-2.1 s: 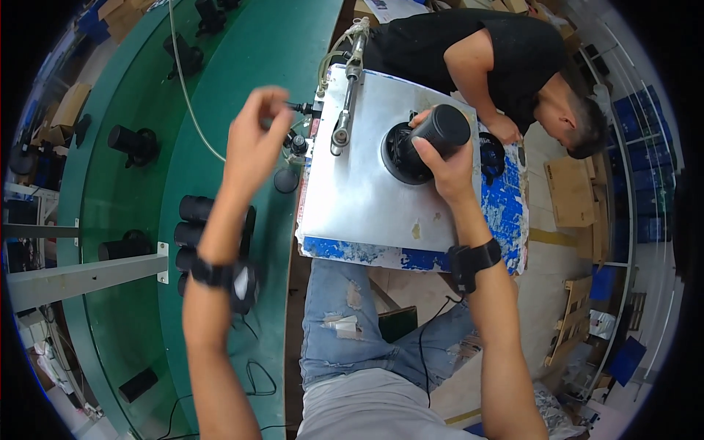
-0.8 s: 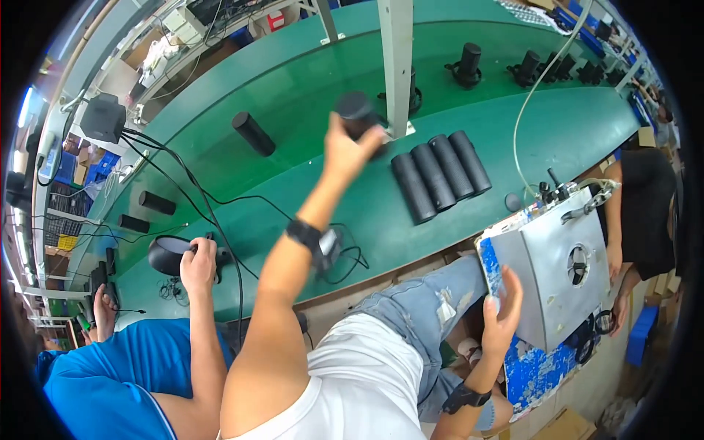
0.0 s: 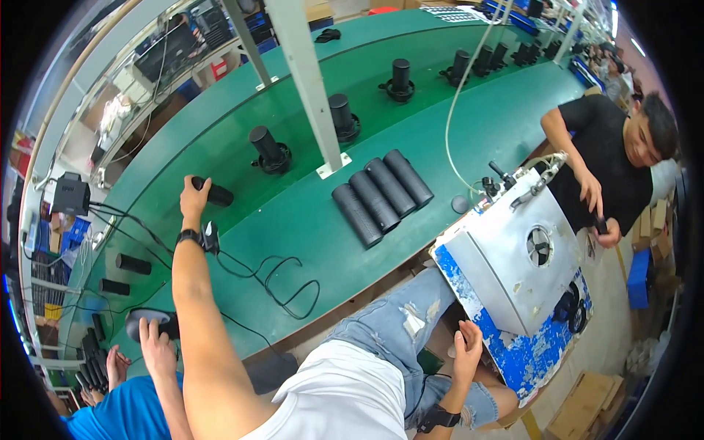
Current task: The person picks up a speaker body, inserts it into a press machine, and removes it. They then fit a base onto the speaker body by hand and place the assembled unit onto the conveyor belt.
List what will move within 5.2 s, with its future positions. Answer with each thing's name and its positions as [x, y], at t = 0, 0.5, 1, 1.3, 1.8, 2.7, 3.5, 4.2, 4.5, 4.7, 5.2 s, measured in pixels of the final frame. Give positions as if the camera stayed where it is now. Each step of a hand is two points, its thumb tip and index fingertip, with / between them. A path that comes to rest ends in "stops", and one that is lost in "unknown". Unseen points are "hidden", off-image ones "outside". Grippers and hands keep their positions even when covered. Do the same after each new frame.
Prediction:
black cylindrical speaker body: [212, 191] [452, 292] [521, 347] [499, 362] [496, 358] [534, 348] [517, 331] [519, 331] [511, 329] [509, 329] [562, 320]
plastic drink bottle with white cap: hidden hidden hidden hidden hidden [342, 243] [333, 233] outside hidden outside hidden
left hand: [211, 178]/[195, 173] [455, 267]/[494, 234] [475, 362]/[494, 325] [473, 343]/[480, 338] [460, 358]/[482, 332] [499, 327]/[512, 294] [352, 243]/[333, 219] unknown
right hand: [459, 335]/[468, 323] [473, 299]/[445, 264] [541, 371]/[544, 328] [534, 394]/[545, 360] [534, 385]/[542, 354] [558, 377]/[572, 347] [544, 364]/[558, 330] [547, 352]/[558, 325] [538, 345]/[548, 323] [535, 340]/[545, 319] [601, 351]/[609, 316]

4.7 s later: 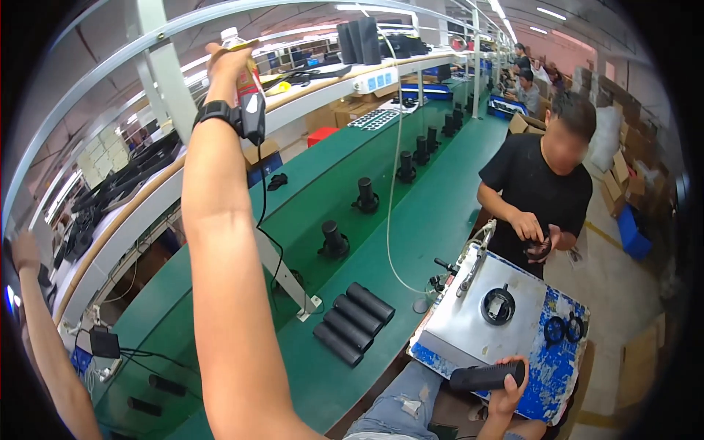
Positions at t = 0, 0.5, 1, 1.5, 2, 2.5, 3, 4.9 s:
black cylindrical speaker body: [487, 377] [533, 345] [517, 342] [514, 285] [510, 291] [512, 287] [510, 289] [460, 344]
left hand: [248, 48]/[212, 52] [451, 308]/[457, 270] [487, 361]/[495, 325] [473, 335]/[475, 322] [472, 335]/[475, 324] [464, 333]/[467, 323] [445, 255]/[443, 248] [438, 381]/[427, 344]
right hand: [510, 375]/[516, 354] [570, 351]/[569, 321] [551, 357]/[560, 321] [515, 284]/[524, 266] [499, 285]/[512, 274] [488, 282]/[497, 271] [502, 280]/[512, 276] [511, 309]/[486, 299]

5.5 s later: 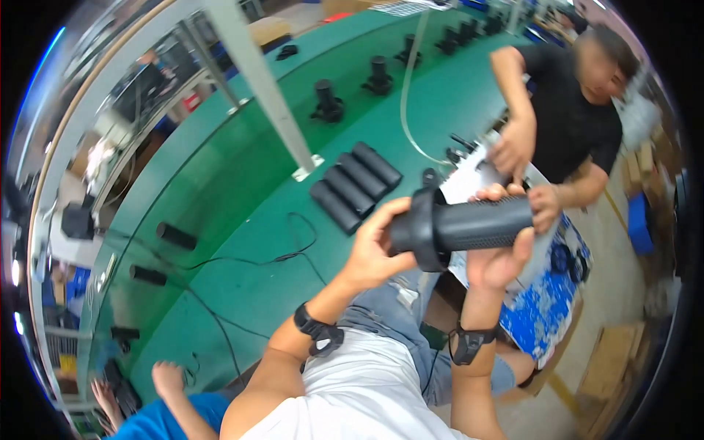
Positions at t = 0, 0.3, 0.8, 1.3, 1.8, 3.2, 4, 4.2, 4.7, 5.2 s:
black cylindrical speaker body: [462, 225] [481, 246] [488, 267] [509, 259] [493, 257] [257, 170] [272, 159] stops
black cylindrical speaker body: [176, 235] [176, 235] [176, 235] [176, 235] [176, 235] [176, 235] [404, 256] [517, 268] [540, 284] [543, 195]
left hand: [424, 262]/[418, 204] [432, 270]/[431, 209] [434, 272]/[444, 219] [433, 245]/[456, 239] [444, 248]/[465, 255] [253, 170]/[231, 169] [413, 211]/[415, 209] [508, 222]/[514, 201] [496, 263]/[501, 282] [479, 261]/[490, 264]
right hand: [534, 239]/[515, 187] [539, 277]/[530, 211] [532, 321]/[543, 241] [547, 281]/[562, 207] [540, 279]/[540, 201] [444, 285]/[452, 265] [455, 272]/[443, 246] [543, 269]/[515, 234] [582, 287]/[585, 251] [542, 186]/[555, 175]

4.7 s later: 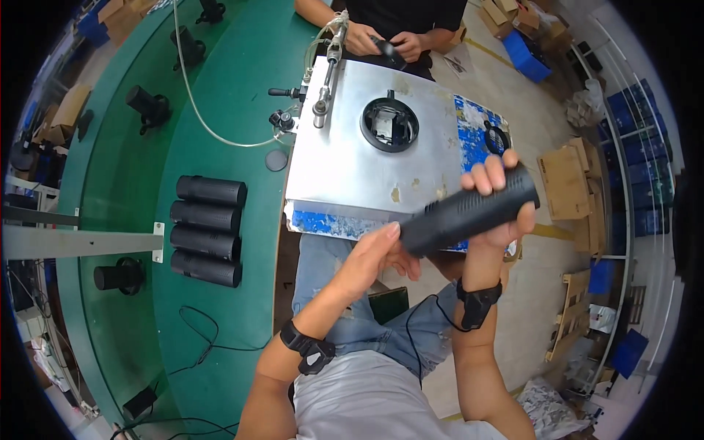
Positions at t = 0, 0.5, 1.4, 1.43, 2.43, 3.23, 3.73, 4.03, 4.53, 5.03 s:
black cylindrical speaker body: [468, 211] [417, 106] [424, 119] [424, 118] [422, 284] [473, 261] [465, 264] [450, 255] [453, 259] [182, 334]
left hand: [397, 231]/[417, 240] [375, 239]/[390, 227] [283, 88]/[279, 88] [283, 88]/[279, 89] [394, 327]/[384, 262] [444, 346]/[426, 253] [394, 337]/[416, 267] [362, 296]/[425, 279] [385, 282]/[400, 267] [206, 318]/[180, 305]
right hand: [535, 218]/[517, 160] [404, 92]/[415, 67] [397, 102]/[411, 85] [397, 102]/[410, 84] [444, 280]/[448, 253] [549, 322]/[539, 231] [540, 351]/[533, 244] [517, 336]/[530, 240] [473, 326]/[513, 235] [319, 326]/[309, 281]

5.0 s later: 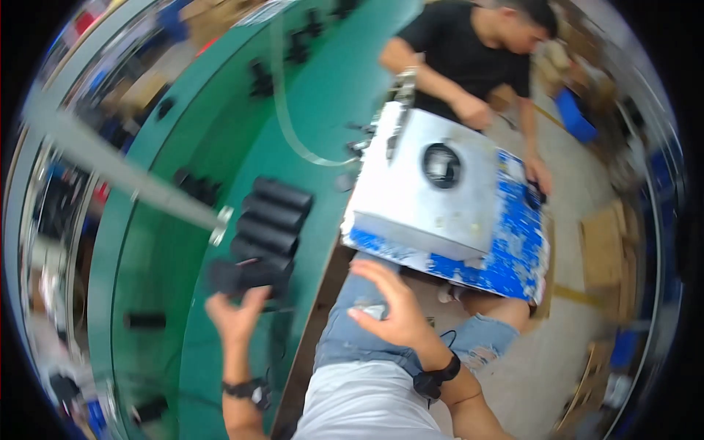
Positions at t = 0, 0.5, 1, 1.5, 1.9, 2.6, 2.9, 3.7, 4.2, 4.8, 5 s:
black cylindrical speaker body: [244, 276] [158, 267] [189, 241] stops
black cylindrical speaker body: [145, 320] [145, 320] hidden hidden hidden [292, 312] [394, 341] [471, 288] [489, 268] [450, 143] [461, 142]
left hand: [253, 290]/[231, 274] [151, 257]/[142, 262] [120, 263]/[115, 273] [134, 295]/[123, 299] [133, 296]/[130, 303] [281, 294]/[272, 288] [389, 309]/[390, 298] [428, 287]/[451, 301] [447, 293]/[450, 245] [383, 291]/[391, 282] [391, 291]/[399, 284]
right hand: [356, 313]/[358, 271] [373, 305]/[379, 284] [383, 305]/[390, 289] [383, 300]/[392, 284] [380, 297]/[388, 282] [378, 311]/[380, 289] [382, 336]/[363, 317] [517, 293]/[507, 243] [530, 280]/[530, 228] [432, 141]/[450, 121] [439, 137]/[459, 126]

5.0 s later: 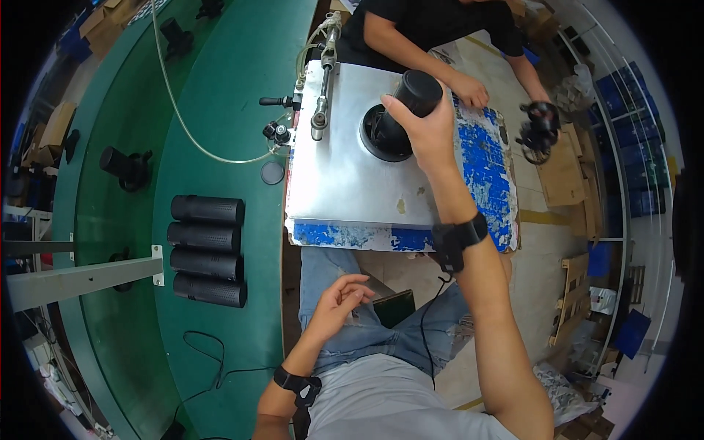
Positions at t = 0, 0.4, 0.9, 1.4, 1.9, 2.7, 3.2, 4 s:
black cylindrical speaker body: [409, 104] [397, 114] [405, 111] [406, 113] [408, 114] [403, 114] [545, 46] [487, 277]
left hand: [359, 292]/[365, 279] [367, 293]/[373, 281] [364, 287]/[369, 275] [373, 289]/[379, 275] [389, 275]/[395, 263] [266, 104]/[258, 110] [258, 152]/[244, 124] [437, 346]/[396, 231]
right hand: [380, 105]/[404, 85] [375, 110]/[396, 88] [384, 103]/[404, 89] [383, 112]/[399, 89] [397, 115]/[399, 92] [388, 110]/[397, 101] [558, 22]/[516, 14] [567, 300]/[518, 198]

